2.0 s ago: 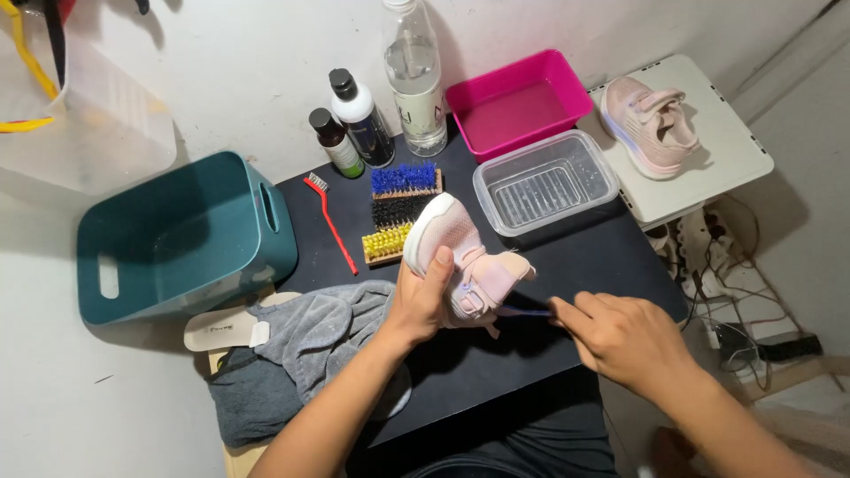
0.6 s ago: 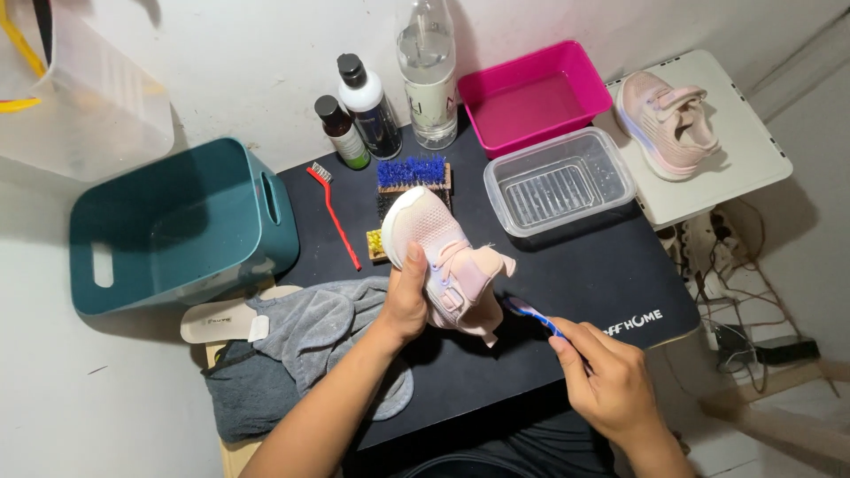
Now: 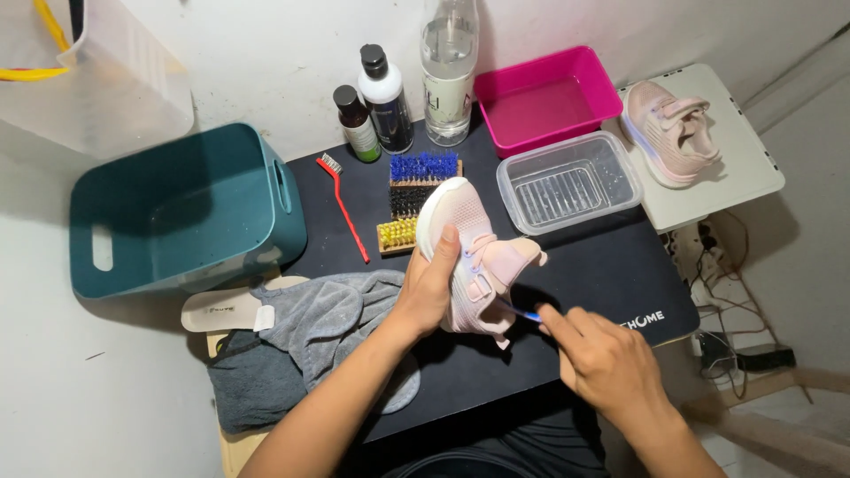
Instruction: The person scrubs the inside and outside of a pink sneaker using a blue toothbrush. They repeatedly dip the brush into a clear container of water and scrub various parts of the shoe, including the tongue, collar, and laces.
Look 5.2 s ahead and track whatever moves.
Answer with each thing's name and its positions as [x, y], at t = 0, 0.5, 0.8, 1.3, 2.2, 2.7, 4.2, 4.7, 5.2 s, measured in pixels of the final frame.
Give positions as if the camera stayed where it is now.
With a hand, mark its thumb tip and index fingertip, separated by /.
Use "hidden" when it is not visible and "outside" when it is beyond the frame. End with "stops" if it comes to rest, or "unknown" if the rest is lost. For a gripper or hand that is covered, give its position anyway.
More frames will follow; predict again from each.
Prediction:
pink sneaker: [471, 262] [480, 267] [490, 275] [481, 276] [463, 292] [491, 309] [506, 295] [505, 298] [488, 273]
blue toothbrush: [527, 316] [529, 321] [527, 332] [522, 353] [552, 401] [560, 386] [563, 331] [562, 334] [534, 328]
left hand: [452, 227]/[479, 233] [464, 240]/[487, 251] [478, 260]/[490, 226] [468, 258]/[482, 235] [421, 260]/[504, 278] [454, 279]/[480, 250] unknown
right hand: [570, 335]/[543, 310] [556, 344]/[544, 321] [557, 356]/[557, 360] [538, 374]/[537, 369] [541, 434]/[530, 417] [535, 414]/[524, 406] [537, 358]/[536, 376] [536, 358]/[534, 381] [518, 355]/[517, 359]

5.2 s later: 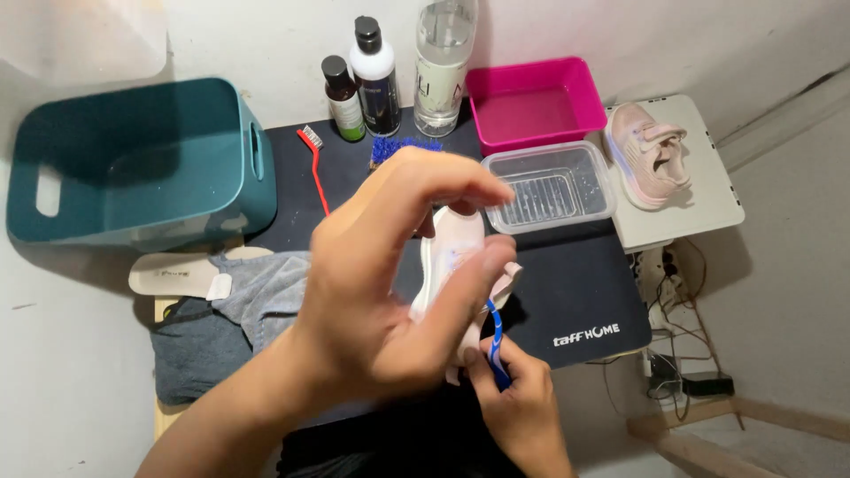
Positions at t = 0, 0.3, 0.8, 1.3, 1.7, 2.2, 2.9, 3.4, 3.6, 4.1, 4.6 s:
pink sneaker: [458, 272] [445, 283] stops
blue toothbrush: [497, 332] [498, 332] [583, 247] [579, 228] [584, 235] [582, 241] [587, 237] [582, 233] [587, 233] [592, 242] [545, 324]
clear plastic container: [549, 187] [549, 187] [555, 203] [559, 211] [565, 209] [566, 213] [557, 197] [557, 188] [557, 180] stops
left hand: [491, 265]/[488, 214] [503, 153]/[478, 148] [509, 163]/[501, 156] [515, 175]/[511, 163] [521, 176]/[515, 166] [522, 179]/[515, 169] [518, 173]/[506, 154] [515, 165]/[498, 152] [515, 158]/[495, 151] [464, 268]/[421, 249] [435, 303]/[413, 259]
right hand: [477, 357]/[476, 361] [493, 348]/[488, 361] [602, 261]/[592, 253] [597, 243]/[596, 242] [598, 252]/[606, 260] [601, 258]/[599, 266] [599, 253]/[601, 255] [589, 245]/[593, 246] [595, 246]/[600, 244] [599, 254]/[604, 252] [551, 344]/[550, 338]

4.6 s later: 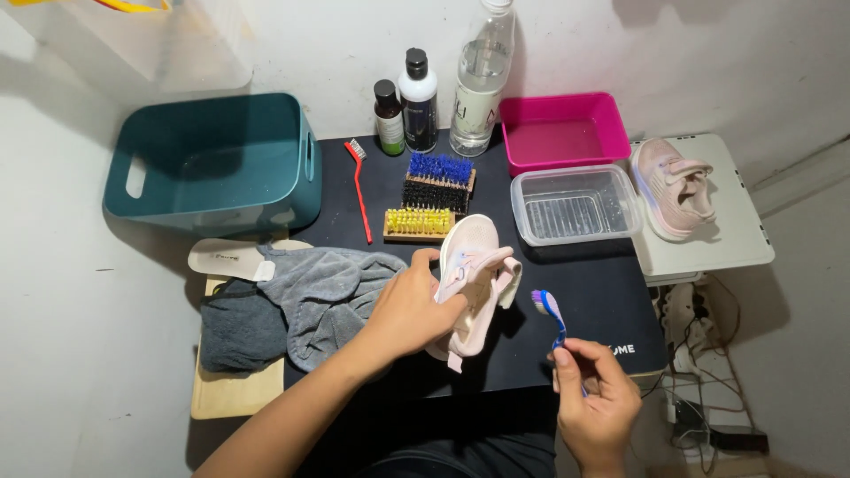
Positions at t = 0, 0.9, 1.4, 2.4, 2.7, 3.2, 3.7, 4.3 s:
pink sneaker: [470, 284] [502, 283] [499, 272] stops
blue toothbrush: [559, 332] [531, 355] [515, 360] [536, 374] [536, 371] [542, 371] [527, 356] [539, 365]
left hand: [458, 300]/[441, 263] [502, 336]/[487, 240] [505, 320]/[487, 226] [506, 323]/[496, 225] [509, 322]/[496, 231] [518, 321]/[503, 230] [519, 325]/[505, 229] [518, 319]/[503, 237]
right hand: [564, 351]/[563, 346] [546, 372]/[540, 363] [525, 377]/[523, 380] [547, 393]/[549, 396] [542, 386]/[548, 392] [551, 388]/[557, 390] [542, 378]/[541, 376] [553, 381]/[554, 373]

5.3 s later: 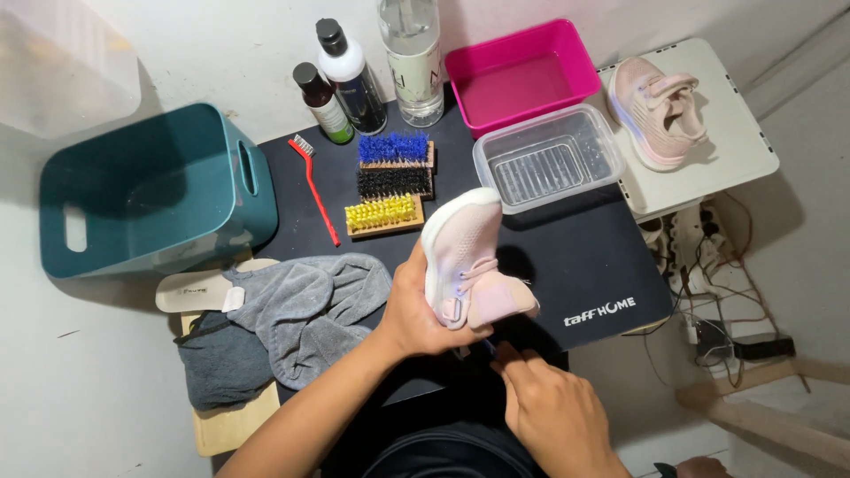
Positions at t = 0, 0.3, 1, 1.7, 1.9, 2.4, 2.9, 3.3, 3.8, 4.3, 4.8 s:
pink sneaker: [470, 264] [485, 277] [480, 285] [439, 268] [429, 274] [447, 294] [414, 288] [411, 300] [411, 294] [375, 268] [430, 292]
blue toothbrush: [491, 348] [497, 352] [510, 363] [518, 364] [535, 360] [495, 370] [457, 379] [473, 388] [514, 397] [511, 394] [487, 380]
left hand: [491, 330]/[456, 225] [500, 338]/[462, 222] [494, 341]/[463, 235] [411, 238]/[466, 266] [398, 251]/[455, 264] [412, 371]/[431, 243] [375, 318]/[426, 267] [362, 319]/[404, 260] [375, 318]/[412, 256] [364, 301]/[397, 237] [389, 311]/[410, 247]
right hand: [509, 378]/[518, 383] [526, 380]/[527, 375] [523, 394]/[537, 403] [541, 387]/[532, 348] [554, 386]/[545, 350] [532, 415]/[495, 363] [473, 410]/[464, 392] [489, 419]/[485, 394] [531, 410]/[529, 404] [522, 400]/[521, 393] [502, 407]/[472, 354]

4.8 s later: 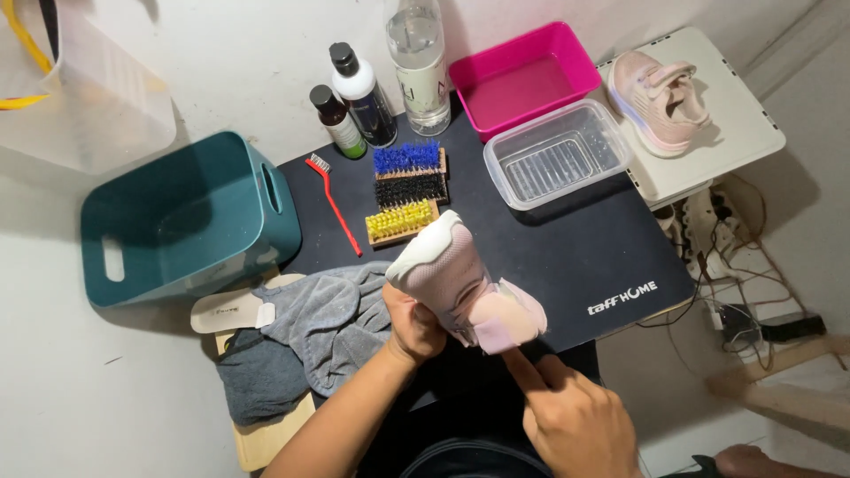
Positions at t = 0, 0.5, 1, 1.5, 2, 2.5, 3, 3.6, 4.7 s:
pink sneaker: [461, 285] [452, 271] [467, 278] [460, 264] [350, 234] [344, 248] [341, 237] [335, 238] [342, 230]
blue toothbrush: [525, 367] [502, 358] [496, 347] [493, 334] [525, 332] [509, 335] [444, 355] [390, 327] [382, 306]
left hand: [426, 306]/[437, 245] [422, 301]/[445, 254] [425, 301]/[442, 244] [414, 275]/[435, 259] [312, 248]/[362, 204] [277, 280]/[389, 213] [279, 263]/[390, 220] [285, 268]/[391, 226] [280, 248]/[384, 210]
right hand: [540, 394]/[506, 344] [518, 381]/[511, 349] [519, 377]/[506, 354] [505, 357]/[507, 337] [542, 345]/[536, 341] [526, 357]/[509, 325] [464, 361]/[465, 367] [407, 336]/[407, 338] [407, 327]/[409, 343]

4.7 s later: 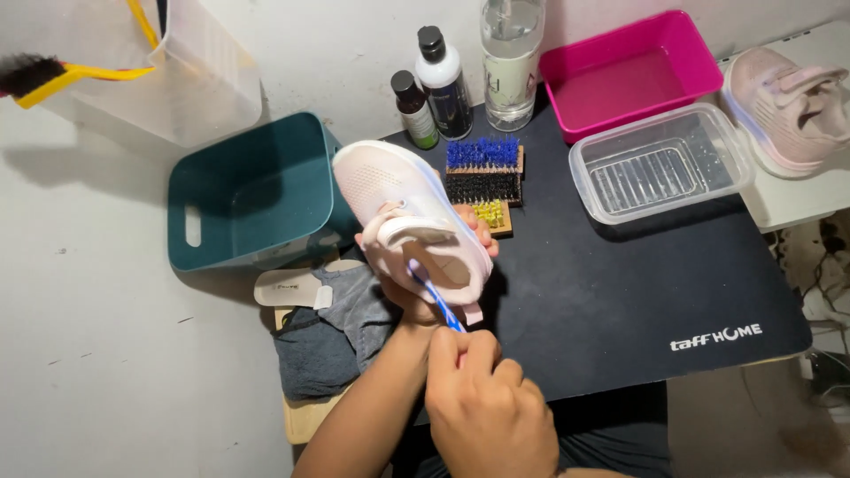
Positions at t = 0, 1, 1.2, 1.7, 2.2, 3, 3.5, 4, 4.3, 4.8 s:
pink sneaker: [414, 227] [427, 226] [418, 224] [431, 230] [405, 229] [415, 233] [386, 238] [372, 234] [436, 283] [488, 289]
blue toothbrush: [449, 315] [451, 301] [451, 305] [448, 284] [441, 315] [442, 297] [431, 325] [492, 366] [490, 348] [486, 317]
left hand: [350, 238]/[461, 211] [371, 251]/[462, 229] [376, 246]/[464, 225] [389, 251]/[470, 232] [380, 246]/[455, 231] [394, 240]/[457, 227] [388, 240]/[445, 230] [309, 268]/[430, 212] [399, 275]/[427, 209] [397, 245]/[476, 231]
right hand: [475, 342]/[473, 358] [468, 330]/[463, 355] [472, 341]/[466, 355] [471, 331]/[467, 344] [472, 346]/[463, 362] [464, 339]/[460, 348] [467, 367]/[459, 373] [526, 394]/[514, 392] [529, 348]/[545, 358] [554, 315]/[563, 333]

